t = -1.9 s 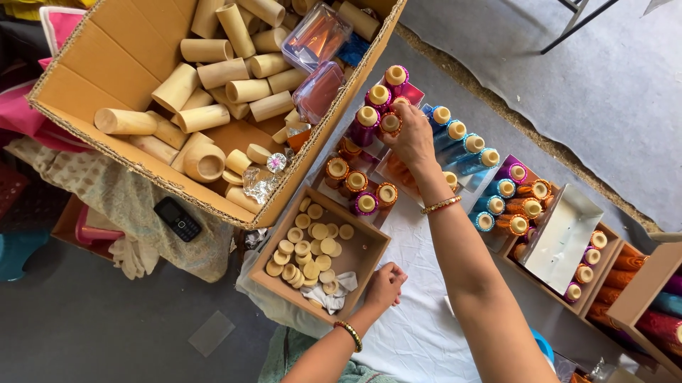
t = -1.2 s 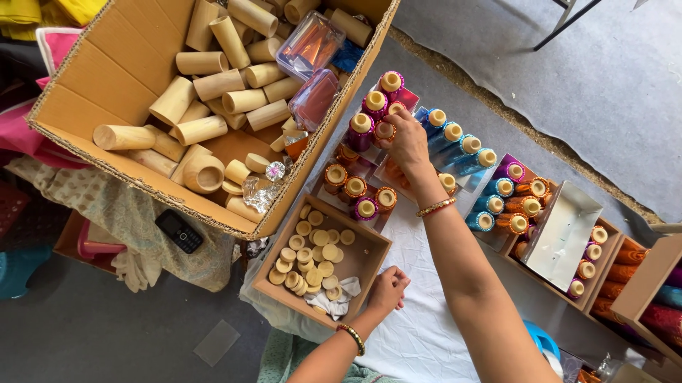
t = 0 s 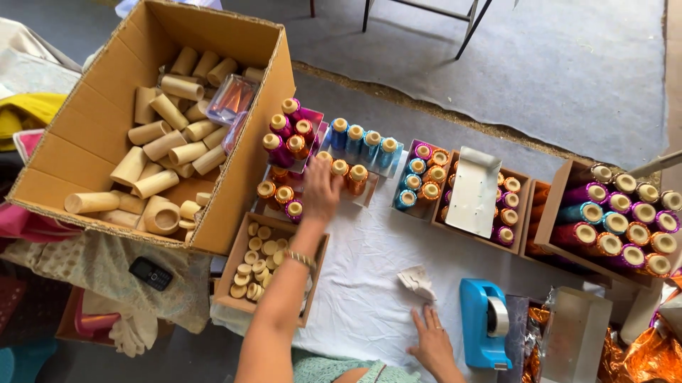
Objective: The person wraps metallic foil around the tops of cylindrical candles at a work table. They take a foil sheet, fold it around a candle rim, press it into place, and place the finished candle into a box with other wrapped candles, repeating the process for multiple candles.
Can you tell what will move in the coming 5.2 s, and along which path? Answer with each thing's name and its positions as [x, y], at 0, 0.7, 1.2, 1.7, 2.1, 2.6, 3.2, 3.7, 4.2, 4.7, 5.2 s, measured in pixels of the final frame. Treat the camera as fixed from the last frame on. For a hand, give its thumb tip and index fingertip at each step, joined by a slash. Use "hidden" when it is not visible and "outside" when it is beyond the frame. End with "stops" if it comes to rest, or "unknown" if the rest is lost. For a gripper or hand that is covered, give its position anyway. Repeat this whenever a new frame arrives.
left hand: [342, 174]/[327, 156] [370, 180]/[355, 152] [434, 306]/[427, 301] outside outside [417, 316]/[416, 322] [377, 301]/[376, 304] [380, 304]/[379, 302] [391, 307]/[391, 306] [393, 308]/[392, 306] [398, 309]/[398, 308]
right hand: [408, 349]/[414, 307] [413, 355]/[413, 310] [414, 349]/[416, 314] [437, 373]/[440, 343] outside/[456, 353] outside/[662, 378] outside outside outside outside unknown

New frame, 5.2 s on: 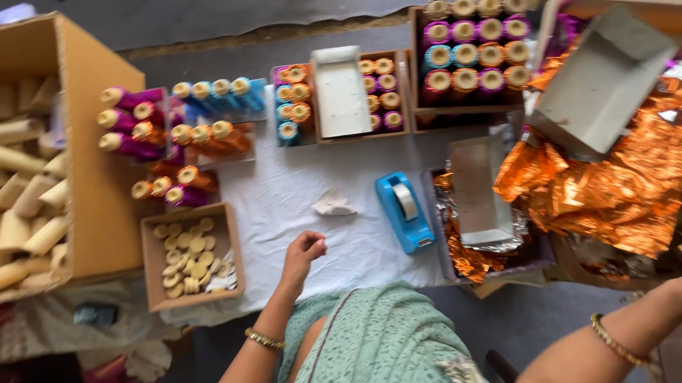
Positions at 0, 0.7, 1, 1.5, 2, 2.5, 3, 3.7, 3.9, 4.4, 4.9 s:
small white wiping cloth: [334, 203] [334, 203] [321, 204] [294, 213] [298, 210] [297, 206] [297, 204] [292, 206] [295, 203] stops
short hollow wooden cylinder: hidden [314, 229] [314, 228] [293, 220] [297, 219] hidden hidden hidden hidden hidden hidden
left hand: [321, 240]/[323, 239] [307, 244]/[300, 229] [315, 238]/[312, 213] [309, 219]/[294, 210] [303, 221]/[297, 208] [297, 218]/[294, 202] [297, 214]/[294, 203] [303, 214]/[290, 205] [301, 214]/[287, 199] [303, 219]/[290, 201] [303, 220]/[292, 203]

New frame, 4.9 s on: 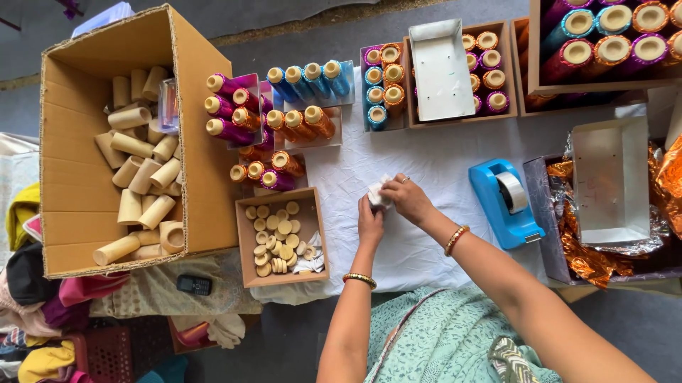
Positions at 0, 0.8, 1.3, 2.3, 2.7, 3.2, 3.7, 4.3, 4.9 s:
small white wiping cloth: [379, 193] [380, 189] [376, 199] [384, 190] [382, 189] [385, 192] [383, 189] [396, 188] [390, 190]
left hand: [382, 209]/[371, 192] [381, 207]/[379, 204] [375, 205]/[379, 206] [379, 205]/[380, 204] [385, 210]/[384, 206] [382, 206]/[383, 207] [388, 211]/[386, 207] stops
right hand: [392, 197]/[380, 193] [389, 195]/[380, 189] [385, 208]/[376, 201] [388, 199]/[382, 189] [390, 194]/[382, 184] [391, 199]/[385, 188] [391, 194]/[384, 185] [403, 193]/[399, 186] [394, 192]/[391, 186]

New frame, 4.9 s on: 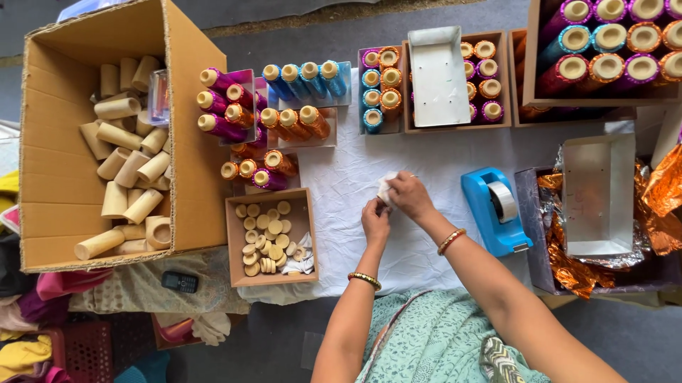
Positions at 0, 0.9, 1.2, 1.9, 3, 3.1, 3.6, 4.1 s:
small white wiping cloth: [387, 187] [390, 194] [391, 192] [397, 197] [399, 190] [397, 190] [374, 206] [364, 214]
left hand: [387, 207]/[385, 203] [383, 203]/[386, 204] [387, 207]/[385, 203] [387, 200]/[390, 205] [386, 204]/[389, 208] [385, 205]/[386, 206] [368, 211]/[368, 195] [368, 212]/[362, 200]
right hand: [391, 189]/[388, 183] [391, 208]/[386, 196] [392, 193]/[390, 187] [403, 201]/[403, 196] [404, 191]/[407, 188] [402, 190]/[406, 185] [379, 207]/[381, 202] [370, 220]/[365, 213]

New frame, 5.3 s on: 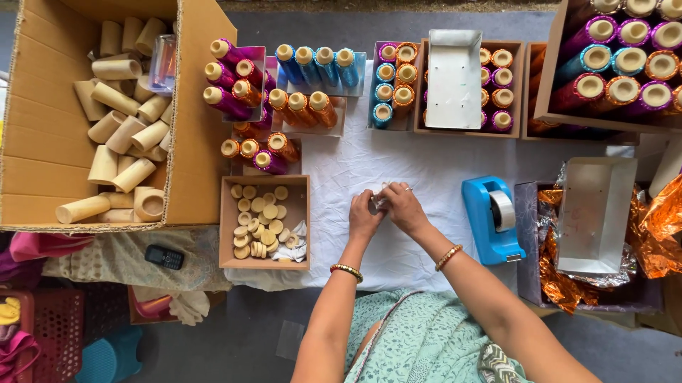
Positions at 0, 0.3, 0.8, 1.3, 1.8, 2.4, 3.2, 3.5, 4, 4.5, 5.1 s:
small white wiping cloth: [380, 197] [401, 203] [419, 181] [382, 198] [388, 191] [377, 201] [387, 196] [390, 194] [376, 207] [383, 192] [383, 200]
right hand: [387, 202]/[382, 195] [400, 200]/[400, 194] [424, 192]/[418, 186] [387, 216]/[376, 202] [393, 195]/[391, 188] [380, 208]/[372, 195] [374, 204]/[376, 193] [390, 197]/[392, 184] [384, 209]/[376, 200] [381, 210]/[377, 206] [389, 204]/[379, 199]

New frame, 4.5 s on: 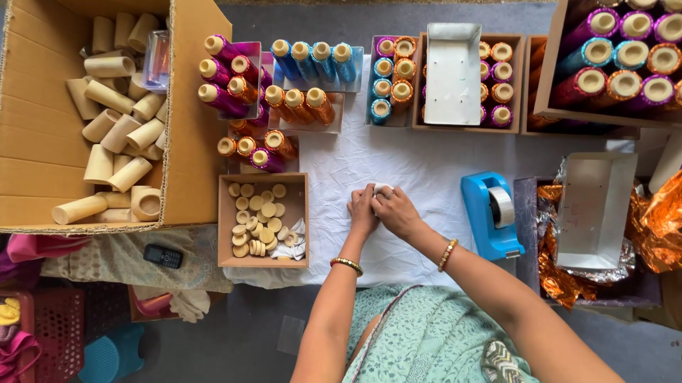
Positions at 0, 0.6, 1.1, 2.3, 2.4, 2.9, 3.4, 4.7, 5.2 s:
small white wiping cloth: [380, 191] [380, 200] [378, 195] [434, 186] [434, 186] [434, 186] [434, 186] [380, 198] [386, 197]
short hollow wooden cylinder: hidden hidden hidden [378, 196] [385, 197] [402, 166] [397, 161] stops
round wooden lid: hidden hidden hidden hidden hidden hidden [275, 191] [379, 202] [379, 201]
left hand: [381, 205]/[378, 190] [385, 208]/[380, 189] [386, 211]/[375, 189] [387, 199]/[373, 187] [391, 200]/[377, 186] [391, 200]/[370, 173] [277, 192]/[271, 185] [382, 207]/[380, 189] [380, 207]/[381, 193]
right hand: [380, 209]/[376, 204] [388, 202]/[378, 198] [381, 208]/[379, 207] [396, 219]/[397, 187] [391, 219]/[392, 187] [400, 178]/[402, 153] [413, 207]/[415, 181] [391, 208]/[385, 196] [390, 204]/[388, 197]

